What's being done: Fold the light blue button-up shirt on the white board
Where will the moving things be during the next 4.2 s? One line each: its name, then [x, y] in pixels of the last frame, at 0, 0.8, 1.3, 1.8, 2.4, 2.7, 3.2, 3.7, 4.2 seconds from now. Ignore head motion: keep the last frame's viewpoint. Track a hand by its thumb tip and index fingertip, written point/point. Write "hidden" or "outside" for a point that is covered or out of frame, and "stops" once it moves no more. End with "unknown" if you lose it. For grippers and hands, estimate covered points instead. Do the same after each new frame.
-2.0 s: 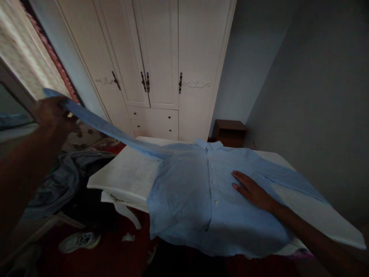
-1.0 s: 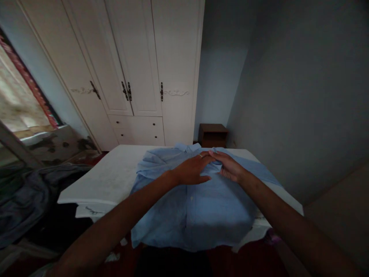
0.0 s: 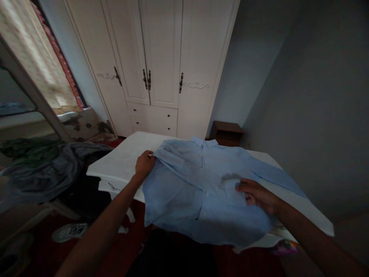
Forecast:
left hand: [153, 156]/[154, 153] [160, 157]/[156, 153] [153, 157]/[157, 154] [155, 157]/[154, 152] [166, 160]/[161, 160] [168, 159]/[167, 159] [162, 158]/[162, 161] [154, 160]/[150, 152] [153, 161]/[155, 160]
right hand: [237, 186]/[235, 182] [187, 151]/[188, 150] [164, 144]/[168, 143] unknown

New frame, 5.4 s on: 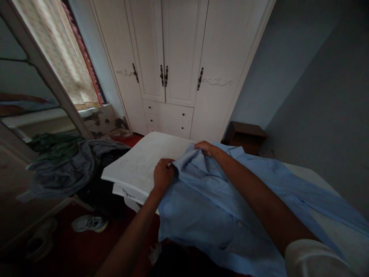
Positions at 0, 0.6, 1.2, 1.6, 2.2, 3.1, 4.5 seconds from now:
light blue button-up shirt: [235, 199] [234, 200] [234, 201] [246, 211] [241, 210] [238, 208] [236, 209]
left hand: [171, 166]/[175, 161] [185, 187]/[187, 180] [198, 190]/[200, 178] [201, 194]/[208, 191] [218, 240]/[208, 223] [242, 250]/[232, 262] [246, 261]/[237, 254]
right hand: [193, 150]/[194, 149] [201, 163]/[207, 167] [263, 213]/[263, 206] outside outside/[279, 268] [254, 216]/[250, 220] [277, 272]/outside

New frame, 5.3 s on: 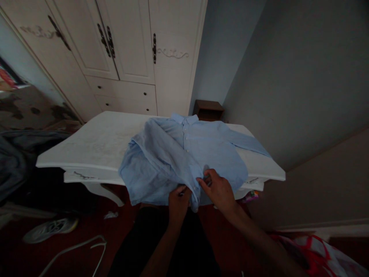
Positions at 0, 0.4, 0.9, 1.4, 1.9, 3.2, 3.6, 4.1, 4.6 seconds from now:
left hand: [192, 187]/[193, 191] [183, 199]/[182, 205] [184, 206]/[186, 202] [192, 203]/[192, 199] [193, 202]/[193, 200] [131, 150]/[128, 145] [132, 141]/[130, 140] [123, 142]/[129, 144] [122, 142]/[128, 139]
right hand: [199, 179]/[203, 177] [208, 170]/[208, 174] [203, 171]/[202, 174] [205, 192]/[205, 190] [209, 174]/[210, 181] [204, 159]/[210, 167] [169, 130]/[166, 131] [154, 122]/[152, 117] [151, 121]/[148, 120]

